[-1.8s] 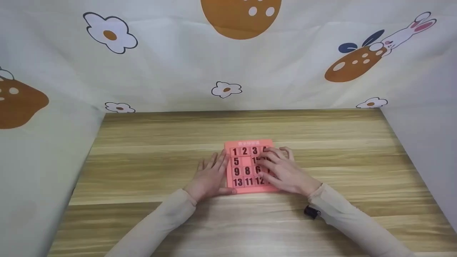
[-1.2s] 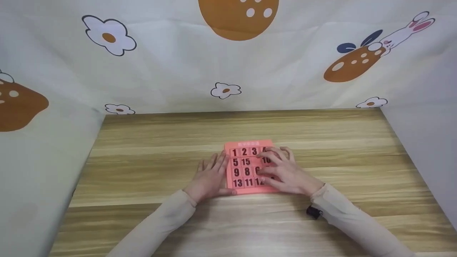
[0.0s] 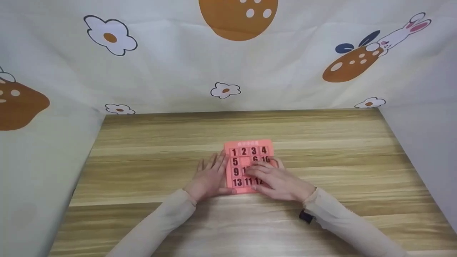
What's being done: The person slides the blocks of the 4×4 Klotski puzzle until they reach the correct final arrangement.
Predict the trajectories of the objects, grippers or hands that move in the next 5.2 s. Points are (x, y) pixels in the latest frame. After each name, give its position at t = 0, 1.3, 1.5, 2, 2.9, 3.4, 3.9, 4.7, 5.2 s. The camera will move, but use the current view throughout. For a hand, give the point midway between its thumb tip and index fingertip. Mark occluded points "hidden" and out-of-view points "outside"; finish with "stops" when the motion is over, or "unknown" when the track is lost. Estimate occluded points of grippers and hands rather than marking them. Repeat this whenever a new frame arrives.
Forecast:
number 8 tile: (253, 169) (253, 169) (253, 169) (253, 169) (269, 170) hidden hidden (268, 168) (268, 168)
number 10 tile: (266, 160) (266, 160) (266, 160) (256, 161) (256, 161) (258, 171) stops
number 7 tile: hidden (268, 170) (268, 170) (268, 170) (267, 164) (266, 161) (256, 161) (257, 157) (257, 157)
right hand: (246, 180) (268, 167) (268, 169) (265, 175) (260, 174) (260, 180) (255, 175) (268, 177) (272, 178)

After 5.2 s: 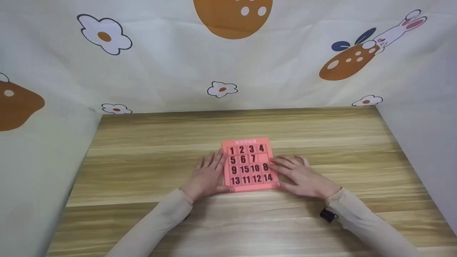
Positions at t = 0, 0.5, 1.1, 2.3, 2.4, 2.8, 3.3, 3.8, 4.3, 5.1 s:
number 8 tile: (266, 167) (266, 167) (266, 164) hidden hidden (264, 153) stops
number 14 tile: (268, 178) (268, 178) (268, 178) hidden hidden hidden (265, 164) stops
number 12 tile: (257, 178) (257, 178) (257, 178) (257, 178) (257, 178) (257, 178) (257, 178) (267, 173) hidden hidden
number 11 tile: (246, 180) (246, 180) (246, 180) (246, 180) (246, 180) (246, 180) (246, 180) (246, 180) (257, 174) (257, 175)
right hand: (269, 176) (269, 174) (264, 173) (252, 172) (251, 175) (252, 184) (265, 176) (261, 180) (253, 183) (252, 177)

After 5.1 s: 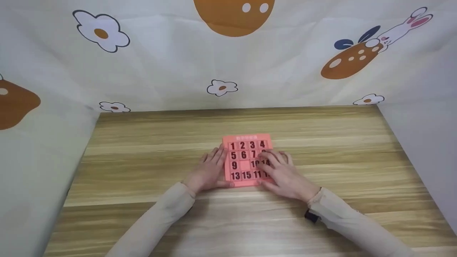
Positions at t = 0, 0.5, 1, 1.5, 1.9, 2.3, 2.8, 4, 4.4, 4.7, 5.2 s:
number 10 tile: (255, 164) (246, 165) stops
number 12 tile: hidden (268, 174) (268, 174) (268, 174) (268, 174) (267, 173) (257, 174) (257, 174) (257, 174) (267, 173) hidden
number 11 tile: (257, 174) (257, 174) (257, 174) (256, 166) stops
right hand: (252, 176) (253, 171) (268, 171) (259, 178) (268, 168) (268, 179) (263, 177) (267, 182) (262, 182) (263, 182) (252, 183)

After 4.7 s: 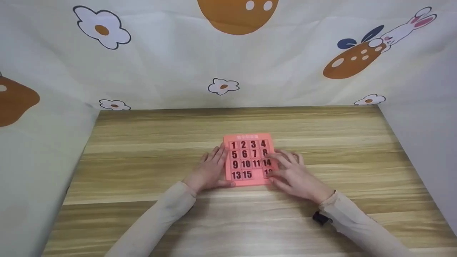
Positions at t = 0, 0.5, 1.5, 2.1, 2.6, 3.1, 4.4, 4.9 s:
number 15 tile: (247, 174) (258, 174) (267, 173) stops
number 14 tile: (267, 163) (267, 163) (267, 163) (267, 163) (265, 162) (259, 172) stops
number 12 tile: (268, 173) hidden hidden hidden (268, 173) (267, 166) stops
number 11 tile: (256, 163) (256, 163) hidden (252, 164) (246, 164) stops
right hand: (264, 182) (253, 182) (242, 179) (252, 173) (265, 170) (268, 177) (264, 172) (246, 175)

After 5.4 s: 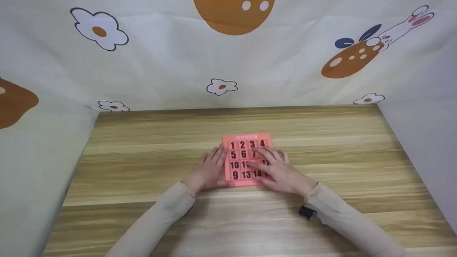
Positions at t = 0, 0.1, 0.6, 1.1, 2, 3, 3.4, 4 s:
number 14 tile: (257, 174) (257, 174) (257, 174) (257, 174) (257, 174) (257, 174) (256, 174) (246, 175)
number 11 tile: (245, 164) (245, 164) (245, 164) (256, 164) stops
number 13 tile: (246, 175) (246, 175) (246, 175) (246, 175) (246, 175) (245, 175) (236, 175) (236, 175)
number 9 tile: (236, 176) (236, 176) (236, 176) (236, 176) (235, 165) stops
right hand: (249, 174) (253, 173) (257, 172) (252, 170) (240, 178) (248, 185) (256, 179) (269, 176)

